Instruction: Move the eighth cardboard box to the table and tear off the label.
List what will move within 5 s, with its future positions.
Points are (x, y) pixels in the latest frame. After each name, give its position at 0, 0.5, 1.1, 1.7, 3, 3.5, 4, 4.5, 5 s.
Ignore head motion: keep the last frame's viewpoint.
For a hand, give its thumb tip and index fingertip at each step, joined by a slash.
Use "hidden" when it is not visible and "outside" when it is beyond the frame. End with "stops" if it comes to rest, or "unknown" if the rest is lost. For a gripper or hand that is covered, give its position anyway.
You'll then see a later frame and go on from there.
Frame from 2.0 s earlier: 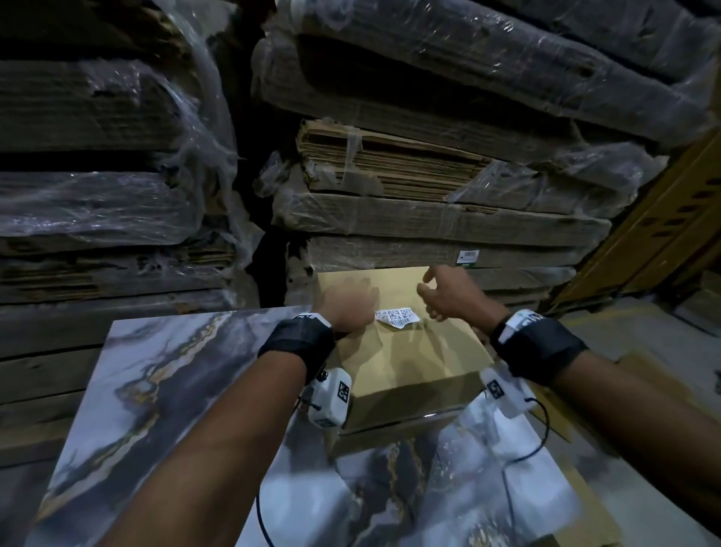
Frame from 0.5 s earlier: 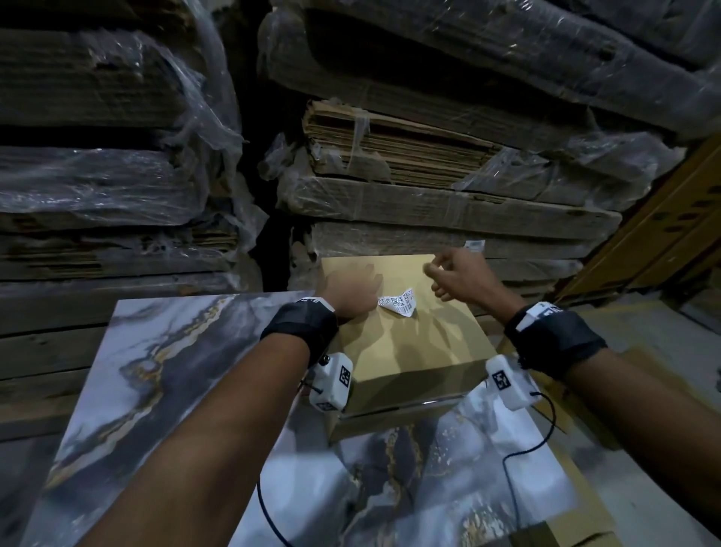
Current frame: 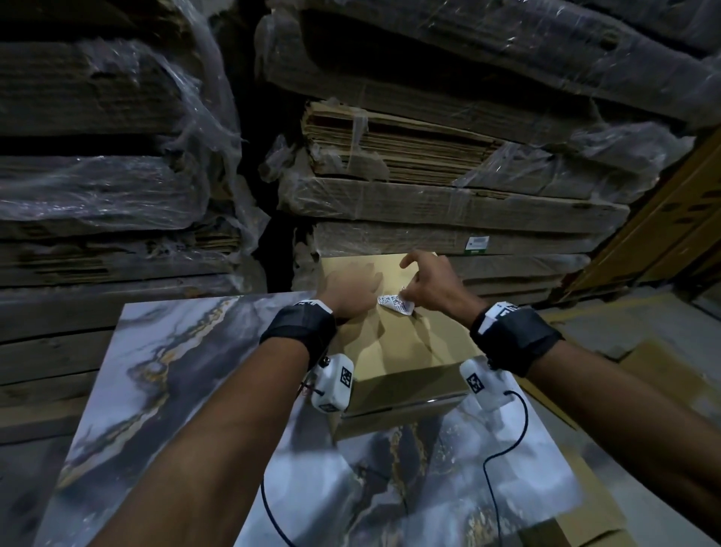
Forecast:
white barcode label: (395, 303) (395, 304) (401, 302) (398, 305) (426, 284) stops
left hand: (367, 296)/(380, 274) (365, 295)/(380, 275) (366, 295)/(380, 273) (373, 297)/(379, 275) (401, 312)/(378, 268) (393, 306)/(394, 283) (403, 321)/(406, 293) (402, 327)/(401, 295) (428, 324)/(419, 291)
right hand: (402, 298)/(404, 269) (405, 300)/(401, 275) (405, 274)/(406, 277) (398, 295)/(390, 287) (438, 249)/(425, 254) (467, 239)/(430, 263) (465, 236)/(427, 266) (462, 239)/(427, 270) (460, 242)/(431, 269)

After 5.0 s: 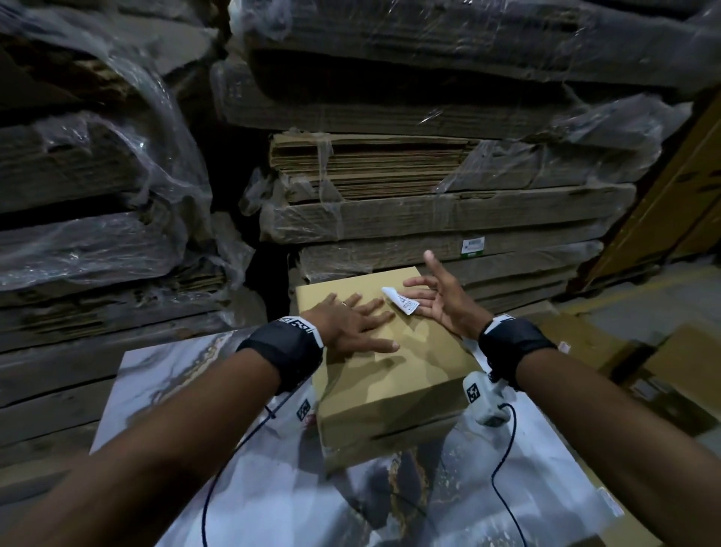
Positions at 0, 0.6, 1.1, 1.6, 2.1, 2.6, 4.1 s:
plain tan cardboard box: (388, 361) (385, 364) (380, 366) (374, 372) (377, 377) (377, 373) outside
white barcode label: (401, 301) (401, 300) (400, 301) (397, 302) (393, 307) (445, 283) (101, 402)
left hand: (396, 348)/(392, 312) (395, 368)/(401, 331) (377, 388)/(386, 344) (364, 397)/(372, 346) (357, 364)/(354, 324) (355, 362)/(328, 326) outside
right hand: (426, 256)/(405, 286) (426, 256)/(406, 286) (423, 258)/(403, 288) (420, 261)/(402, 289) (431, 263)/(400, 280) (403, 325)/(425, 300) (51, 487)/(106, 428)

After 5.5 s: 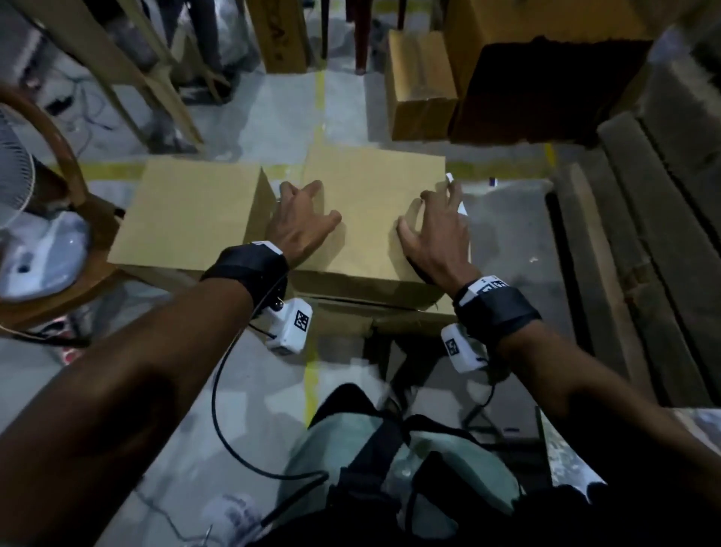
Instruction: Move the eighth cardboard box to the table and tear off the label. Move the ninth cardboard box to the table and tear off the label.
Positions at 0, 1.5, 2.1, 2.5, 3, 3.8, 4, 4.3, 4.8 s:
plain tan cardboard box: (370, 226) (330, 248) (299, 238) stops
white barcode label: (453, 184) (406, 228) (477, 316) (491, 354) (473, 367) (475, 349) (475, 345) (475, 339) (475, 339)
left hand: (338, 213)/(318, 186) (329, 237)/(314, 205) (455, 241)/(460, 217) (503, 266)/(508, 251) (501, 282)/(499, 277) (498, 292)/(494, 288) (495, 290)/(492, 287) (495, 285)/(492, 286) (477, 284)/(487, 275)
right hand: (403, 220)/(424, 206) (357, 238)/(377, 210) (487, 290)/(505, 274) (527, 305)/(526, 309) (522, 331)/(529, 321) (522, 328)/(512, 330) (514, 332)/(509, 331) (508, 315)/(514, 316) (491, 293)/(500, 302)

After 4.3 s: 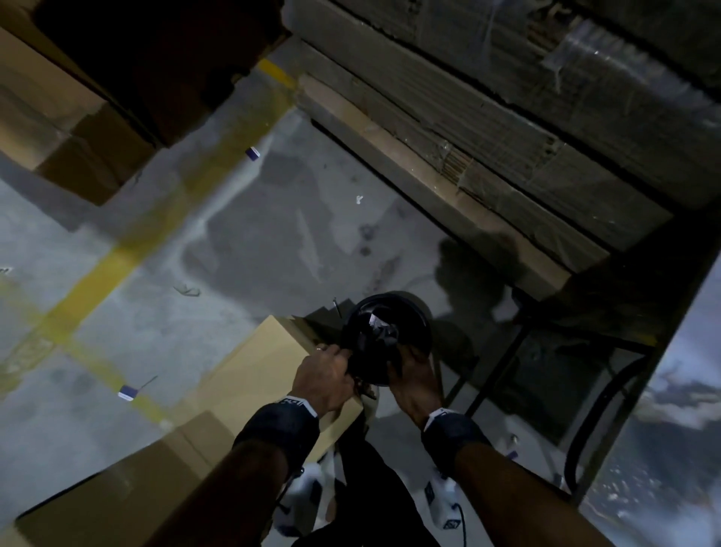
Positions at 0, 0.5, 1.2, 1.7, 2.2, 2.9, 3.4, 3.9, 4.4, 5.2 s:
left hand: (348, 375)/(347, 356) (327, 439)/(328, 397) outside outside outside outside outside outside outside outside
right hand: (391, 362)/(396, 346) (353, 435)/(371, 397) outside outside outside outside outside outside outside outside

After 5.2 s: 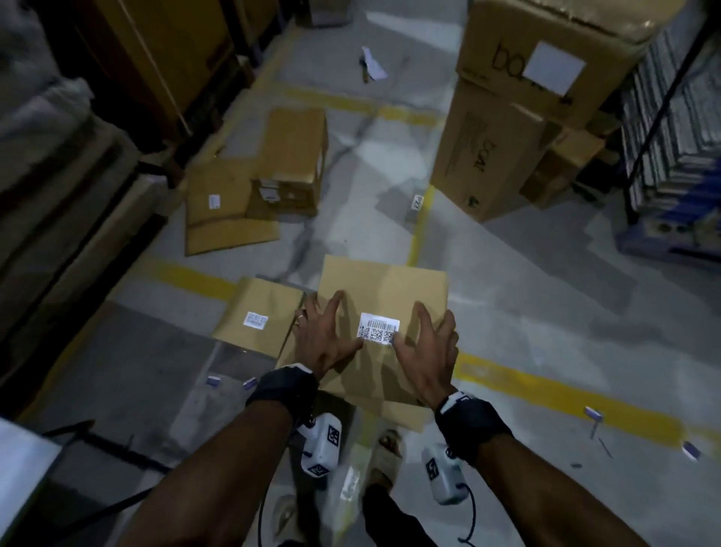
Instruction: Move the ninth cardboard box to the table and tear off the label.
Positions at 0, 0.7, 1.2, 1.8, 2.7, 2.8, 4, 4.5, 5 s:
tan cardboard box with barcode sticker: (380, 330) (154, 304) outside outside outside outside outside outside outside
left hand: (365, 341)/(340, 293) (43, 390)/outside unknown
right hand: (394, 336)/(420, 306) (142, 341)/(193, 267) outside outside outside outside outside outside outside

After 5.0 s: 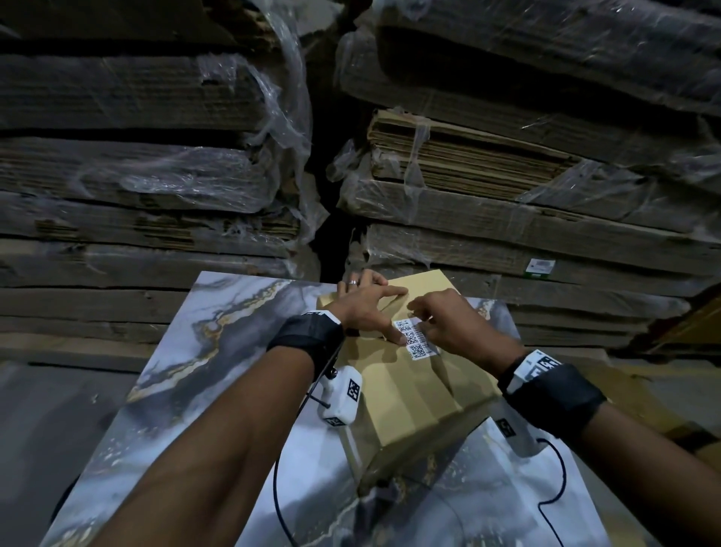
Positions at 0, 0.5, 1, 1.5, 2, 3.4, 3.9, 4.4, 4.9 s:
left hand: (406, 342)/(405, 288) (406, 342)/(405, 288) (405, 341)/(405, 289) (386, 328)/(407, 292) (387, 327)/(407, 291) (391, 330)/(407, 291) stops
right hand: (424, 325)/(413, 313) (425, 319)/(408, 307) (420, 317)/(408, 301) (424, 319)/(408, 300) (422, 321)/(414, 308) (432, 342)/(431, 309) (432, 341)/(433, 302) (433, 333)/(434, 320) (418, 328)/(418, 305)

